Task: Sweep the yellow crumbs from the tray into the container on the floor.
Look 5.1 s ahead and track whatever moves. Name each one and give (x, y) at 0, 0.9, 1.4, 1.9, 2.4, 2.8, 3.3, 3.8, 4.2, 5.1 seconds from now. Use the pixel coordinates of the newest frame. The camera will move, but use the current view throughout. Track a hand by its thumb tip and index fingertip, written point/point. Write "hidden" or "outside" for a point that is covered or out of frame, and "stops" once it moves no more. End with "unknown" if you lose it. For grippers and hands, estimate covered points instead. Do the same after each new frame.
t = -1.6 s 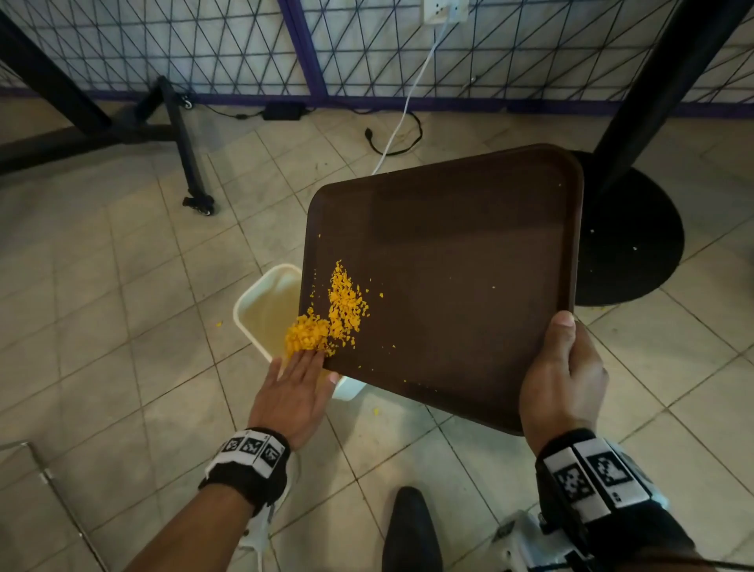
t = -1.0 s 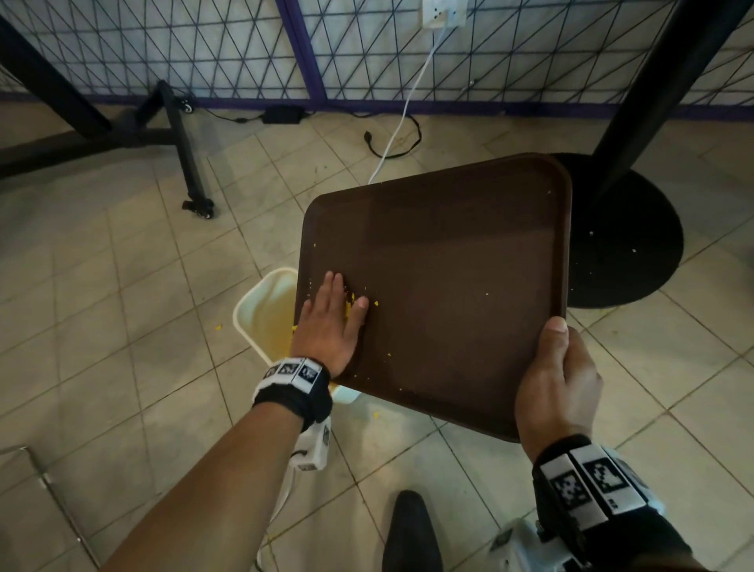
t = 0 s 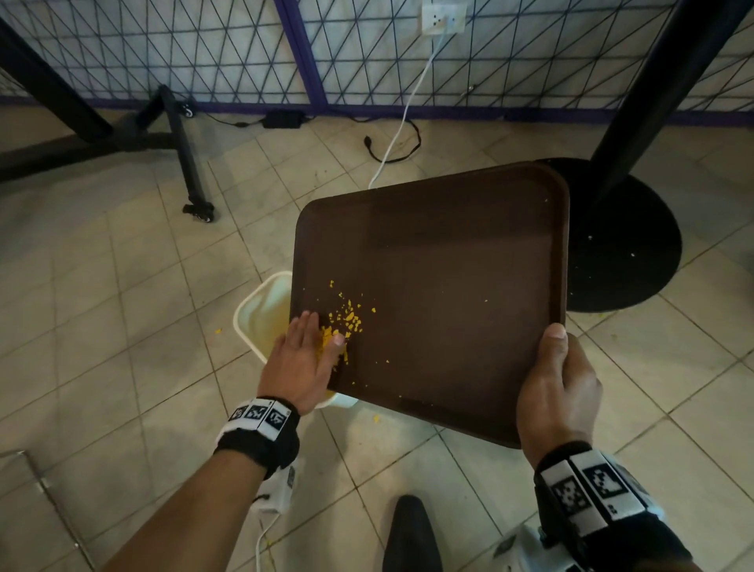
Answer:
brown plastic tray: (430, 300) (436, 298) (435, 298) (439, 297) (436, 297) (442, 289) (434, 283) (429, 276) (435, 270) (438, 273)
pile of yellow crumbs: (338, 330) (309, 347) (314, 349) (320, 352) (318, 353) (318, 344) (328, 362) (324, 359) (319, 349) (334, 380)
left hand: (338, 335)/(316, 312) (384, 348)/(353, 311) (409, 370)/(379, 324) (422, 415)/(399, 360) (470, 466)/(458, 408) (340, 393)/(334, 361) (330, 300)/(310, 275) (334, 373)/(322, 353) (375, 386)/(360, 348) (333, 354)/(321, 332)
right hand: (562, 325)/(527, 341) (571, 323)/(533, 340) (572, 320)/(533, 336) (576, 320)/(537, 336) (574, 318)/(536, 337) (583, 315)/(543, 337) (575, 313)/(539, 332) (570, 311)/(533, 326) (574, 308)/(536, 330) (579, 307)/(541, 323)

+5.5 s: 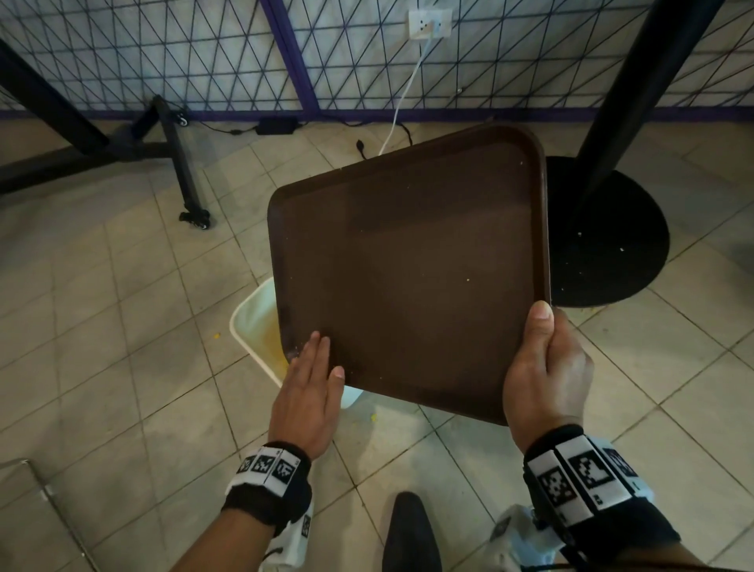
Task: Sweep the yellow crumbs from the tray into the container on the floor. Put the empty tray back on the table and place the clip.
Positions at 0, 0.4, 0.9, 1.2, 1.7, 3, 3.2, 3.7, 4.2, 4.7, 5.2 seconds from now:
brown plastic tray: (411, 271) (422, 267) (419, 267) (424, 270) (421, 266) (456, 258) (476, 276) (491, 337) outside hidden hidden
left hand: (338, 369)/(326, 337) (326, 378)/(313, 353) (319, 355)/(305, 331) (317, 376)/(313, 354) (342, 363)/(321, 339) (306, 356)/(300, 325) (300, 334)/(293, 321) (313, 353)/(327, 361) (272, 441)/(287, 455) unknown
right hand: (546, 305)/(515, 320) (562, 297)/(528, 320) (557, 298)/(523, 320) (561, 301)/(529, 321) (558, 299)/(526, 317) (611, 290)/(571, 307) (653, 302)/(603, 320) (666, 358)/(643, 366) unknown

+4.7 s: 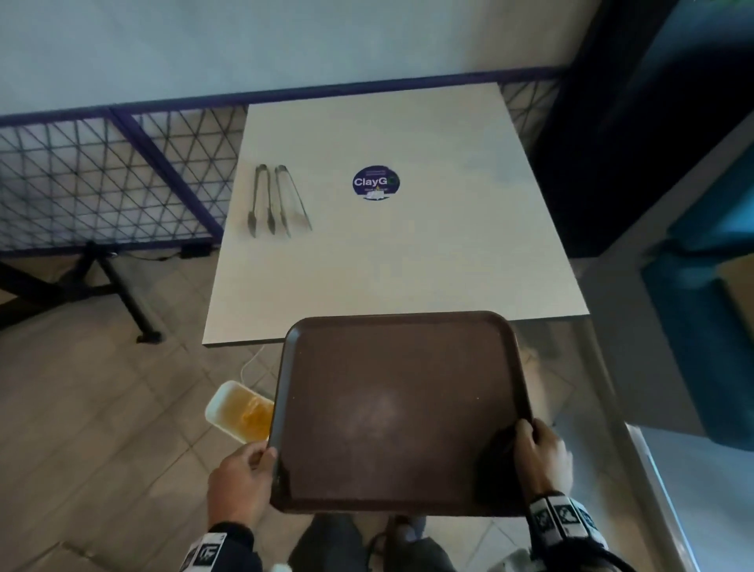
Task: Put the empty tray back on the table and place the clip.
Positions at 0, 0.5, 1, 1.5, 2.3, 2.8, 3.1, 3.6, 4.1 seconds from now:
brown plastic tray: (401, 410) (408, 276) (401, 192) (402, 173) (397, 169) stops
metal tongs: (262, 200) (262, 200) (262, 200) (262, 200) (262, 200) (266, 202) (263, 201) (315, 160) (364, 174)
metal tongs: (291, 200) (291, 200) (291, 200) (291, 200) (291, 200) (292, 201) (291, 202) (364, 160) (414, 175)
left hand: (274, 448)/(272, 449) (295, 322)/(301, 304) (309, 223)/(312, 219) (319, 198)/(321, 199) (273, 179)/(270, 185) (256, 213)/(254, 211) (249, 211)/(251, 211) (304, 175)/(305, 170) (359, 188)/(356, 184)
right hand: (526, 424)/(514, 436) (521, 288)/(521, 285) (491, 203)/(493, 195) (475, 176)/(479, 171) (429, 143)/(432, 142) (294, 196)/(301, 198) (299, 200)/(299, 199) (371, 156)/(368, 156) (429, 172)/(424, 171)

